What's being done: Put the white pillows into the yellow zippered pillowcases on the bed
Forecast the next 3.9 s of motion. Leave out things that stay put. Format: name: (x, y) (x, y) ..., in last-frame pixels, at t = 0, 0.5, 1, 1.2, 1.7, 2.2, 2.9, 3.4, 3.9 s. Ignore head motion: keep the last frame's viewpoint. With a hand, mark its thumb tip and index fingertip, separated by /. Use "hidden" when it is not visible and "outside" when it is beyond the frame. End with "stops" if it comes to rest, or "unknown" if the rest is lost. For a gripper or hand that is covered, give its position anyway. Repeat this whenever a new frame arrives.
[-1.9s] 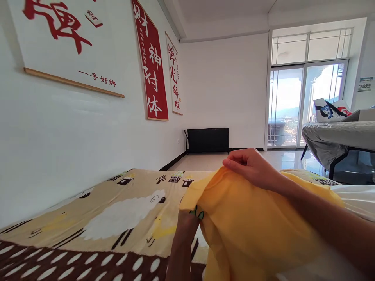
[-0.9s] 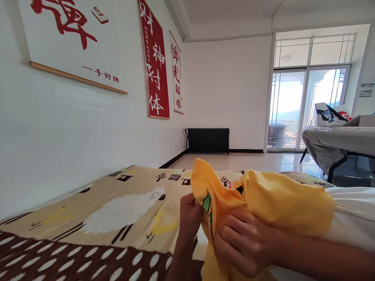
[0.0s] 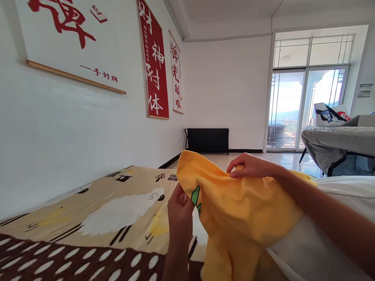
yellow pillowcase: (246, 215) (242, 213) (246, 215) (246, 219) (249, 212) (252, 224) (257, 223) (248, 224) (256, 235)
left hand: (203, 190)/(195, 181) (200, 202)/(192, 190) (194, 201)/(193, 196) (203, 202)/(197, 193) (195, 194)/(193, 198) (196, 193)/(193, 194) unknown
right hand: (230, 175)/(229, 178) (224, 155)/(229, 163) (220, 149)/(222, 156) (217, 156)/(219, 161) (219, 153)/(223, 161) (215, 201)/(232, 190) (213, 188)/(222, 186) (230, 163)/(224, 158) (216, 191)/(222, 199)

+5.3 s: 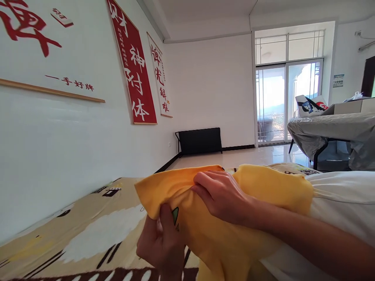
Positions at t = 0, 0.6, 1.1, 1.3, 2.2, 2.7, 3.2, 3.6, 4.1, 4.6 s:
yellow pillowcase: (229, 234) (222, 239) (222, 232) (221, 235) (232, 226) (232, 230) (233, 228) (234, 233) (234, 222) (228, 232)
left hand: (164, 205)/(165, 202) (179, 200)/(168, 220) (187, 205)/(176, 215) (189, 200)/(180, 206) (186, 202)/(185, 222) (183, 202)/(183, 222) (181, 198)/(179, 222) (183, 201)/(180, 223) (182, 204)/(181, 217) (184, 202)/(179, 224)
right hand: (195, 186)/(202, 194) (199, 197)/(201, 204) (196, 195)/(208, 199) (200, 196)/(206, 203) (195, 188)/(193, 180) (201, 189)/(202, 190) (201, 187)/(203, 192) (207, 200)/(207, 205) (215, 174)/(211, 179) (196, 197)/(197, 207)

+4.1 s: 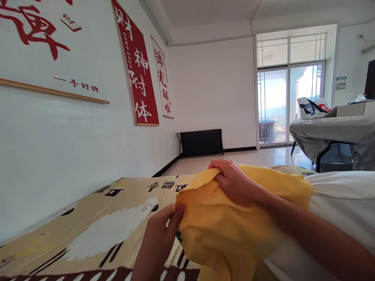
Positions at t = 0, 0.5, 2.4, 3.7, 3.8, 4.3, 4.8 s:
yellow pillowcase: (234, 222) (228, 233) (231, 135) (225, 92) (224, 99) (220, 199) (215, 212)
white pillow: (340, 211) (340, 211) hidden outside outside (365, 230) (329, 221)
left hand: (184, 204)/(182, 218) (185, 202)/(180, 223) (170, 73)/(166, 80) outside outside (230, 160)/(227, 163) (283, 217)/(271, 195)
right hand: (216, 175)/(212, 180) (198, 197)/(198, 207) (304, 129)/(297, 124) (347, 102)/(340, 96) (348, 98)/(341, 93) (273, 176)/(272, 174) (266, 170)/(263, 172)

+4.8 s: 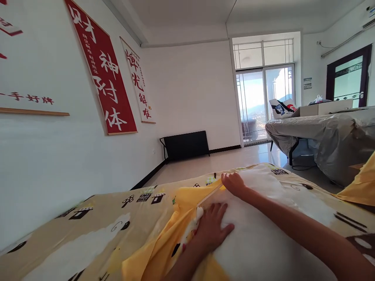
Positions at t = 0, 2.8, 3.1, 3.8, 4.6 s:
yellow pillowcase: (173, 230) (116, 209) (151, 232) (172, 235) (179, 226)
white pillow: (255, 230) (237, 206) (235, 223) (243, 203) (243, 201)
left hand: (232, 226)/(228, 204) (95, 213)/(86, 228) (204, 270)/(207, 235) (208, 204)/(204, 197) (220, 235)/(212, 237)
right hand: (226, 180)/(224, 181) (223, 133)/(224, 132) (211, 178)/(211, 180) (218, 225)/(215, 217) (227, 209)/(217, 205)

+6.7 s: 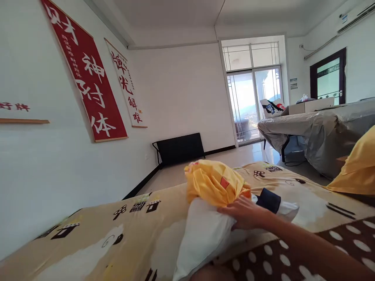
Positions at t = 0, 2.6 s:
yellow pillowcase: (216, 183) (225, 222)
white pillow: (214, 222) (252, 278)
right hand: (230, 227)/(218, 211) (281, 186)/(282, 189)

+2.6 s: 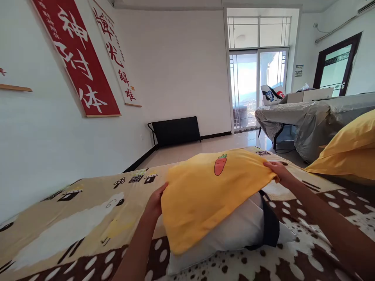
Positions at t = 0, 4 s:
yellow pillowcase: (211, 191) (209, 165)
white pillow: (229, 230) (216, 194)
left hand: (170, 185)/(176, 184) (221, 187)/(222, 194)

